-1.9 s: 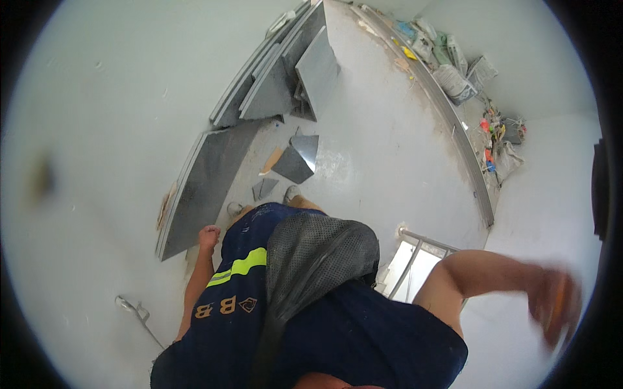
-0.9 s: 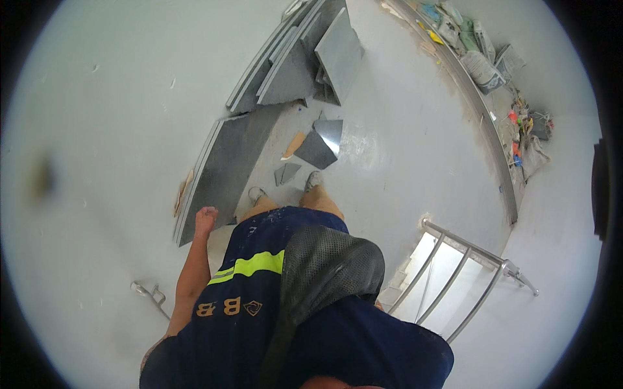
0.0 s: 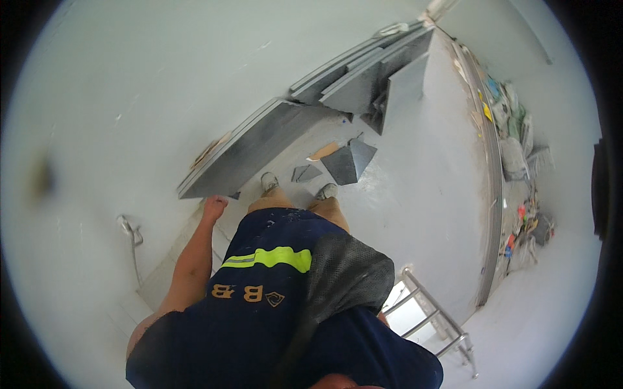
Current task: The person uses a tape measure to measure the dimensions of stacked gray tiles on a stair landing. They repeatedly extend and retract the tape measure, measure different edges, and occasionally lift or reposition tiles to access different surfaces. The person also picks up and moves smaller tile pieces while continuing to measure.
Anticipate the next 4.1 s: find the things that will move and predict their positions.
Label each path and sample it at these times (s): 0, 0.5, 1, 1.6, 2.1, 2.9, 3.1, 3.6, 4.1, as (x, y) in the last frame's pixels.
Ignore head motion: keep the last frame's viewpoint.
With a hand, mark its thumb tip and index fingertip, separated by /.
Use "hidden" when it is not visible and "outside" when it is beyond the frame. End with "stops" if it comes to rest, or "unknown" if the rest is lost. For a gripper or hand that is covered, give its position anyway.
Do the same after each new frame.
long gray rectangular tile: (255, 151) (255, 151) (244, 153) (253, 156) (266, 158) (271, 168) (267, 169) (270, 171) (271, 188)
left hand: (225, 202)/(223, 200) (182, 204)/(185, 210) (183, 195)/(183, 196) (189, 203)/(188, 210) (197, 215)/(198, 221) (207, 225)/(209, 230) (209, 226)/(211, 232) (212, 229)/(214, 233) (188, 240)/(190, 243)
right hand: (372, 260)/(370, 257) (389, 181)/(389, 183) (283, 110)/(292, 104) (286, 119)/(296, 112) (303, 126)/(310, 128) (305, 140)/(308, 141) (305, 140)/(308, 139) (313, 142)/(315, 140) (312, 171)/(315, 168)

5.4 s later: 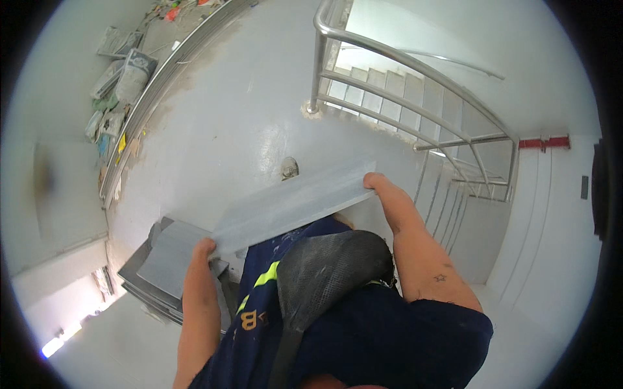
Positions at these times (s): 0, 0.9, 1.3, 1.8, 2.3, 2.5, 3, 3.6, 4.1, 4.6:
long gray rectangular tile: (292, 206) (326, 127) (317, 132) (320, 113) (296, 87) (312, 94) stops
left hand: (212, 244)/(211, 244) (248, 112)/(245, 115) (247, 107)/(245, 110) (254, 86)/(253, 87) (255, 66)/(256, 75) (255, 85)/(252, 95) (265, 228)/(258, 235) (296, 301)/(300, 305) (306, 300)/(312, 302) (186, 283)/(192, 286)
right hand: (368, 185)/(368, 184) (389, 151)/(389, 154) (386, 144)/(386, 147) (400, 129)/(396, 132) (399, 113)/(397, 118) (393, 115)/(391, 126) (370, 112)/(375, 113) (293, 128)/(298, 125) (223, 176)/(227, 168) (153, 247)/(149, 251)

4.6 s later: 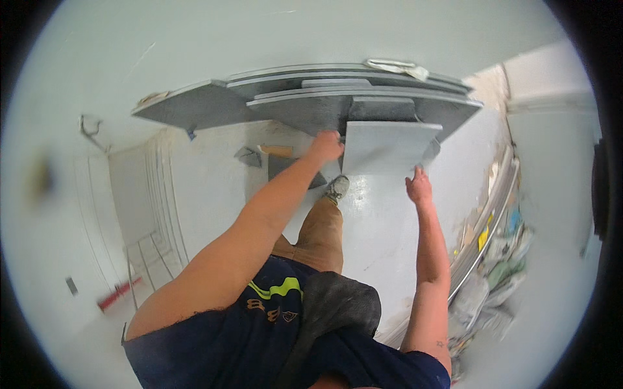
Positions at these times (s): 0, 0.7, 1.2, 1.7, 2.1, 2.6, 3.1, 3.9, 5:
medium light gray tile: (387, 148) (380, 149) (387, 173) (387, 183) (370, 190) (281, 174) (214, 146) (195, 120) (195, 109)
left hand: (340, 148)/(335, 138) (248, 235)/(242, 235) (347, 172)/(348, 176) (355, 189)/(356, 193) (331, 203)/(330, 207) (244, 192)/(243, 188) (180, 168)/(179, 161) (157, 130)/(169, 132) (343, 154)/(343, 142)
right hand: (406, 181)/(416, 168) (395, 138)/(395, 134) (394, 178)/(401, 175) (429, 184)/(431, 187) (416, 199)/(417, 201) (332, 183)/(334, 182) (267, 160)/(261, 152) (227, 106)/(229, 118) (389, 147)/(391, 142)

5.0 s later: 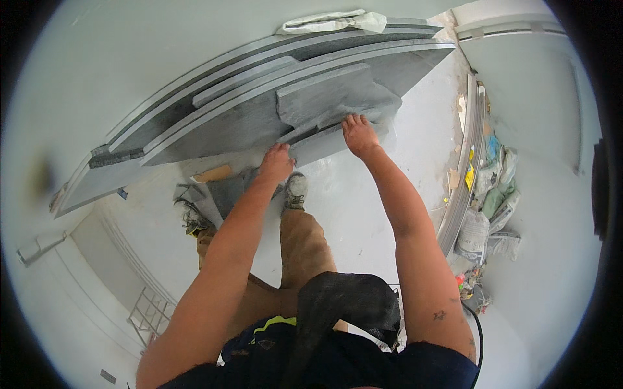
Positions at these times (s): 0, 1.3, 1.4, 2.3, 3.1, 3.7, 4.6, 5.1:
narrow broken gray tile piece: (321, 145) (224, 201) (198, 206) (128, 186) hidden hidden hidden hidden
small dark broken tile piece: hidden (321, 142) (321, 142) (321, 142) (334, 137) (341, 130) (353, 160) (320, 188)
left hand: (290, 160)/(285, 144) (196, 228)/(198, 224) (171, 233)/(172, 228) (111, 202)/(111, 200) (232, 185)/(229, 177) (317, 142)/(318, 124) (338, 166)/(340, 171) (304, 198)/(305, 201)
right hand: (346, 131)/(346, 121) (247, 211)/(250, 210) (215, 213)/(219, 212) (127, 192)/(128, 187) (337, 138)/(342, 137) (353, 113)/(354, 131) (362, 164)/(362, 166) (329, 195)/(331, 193)

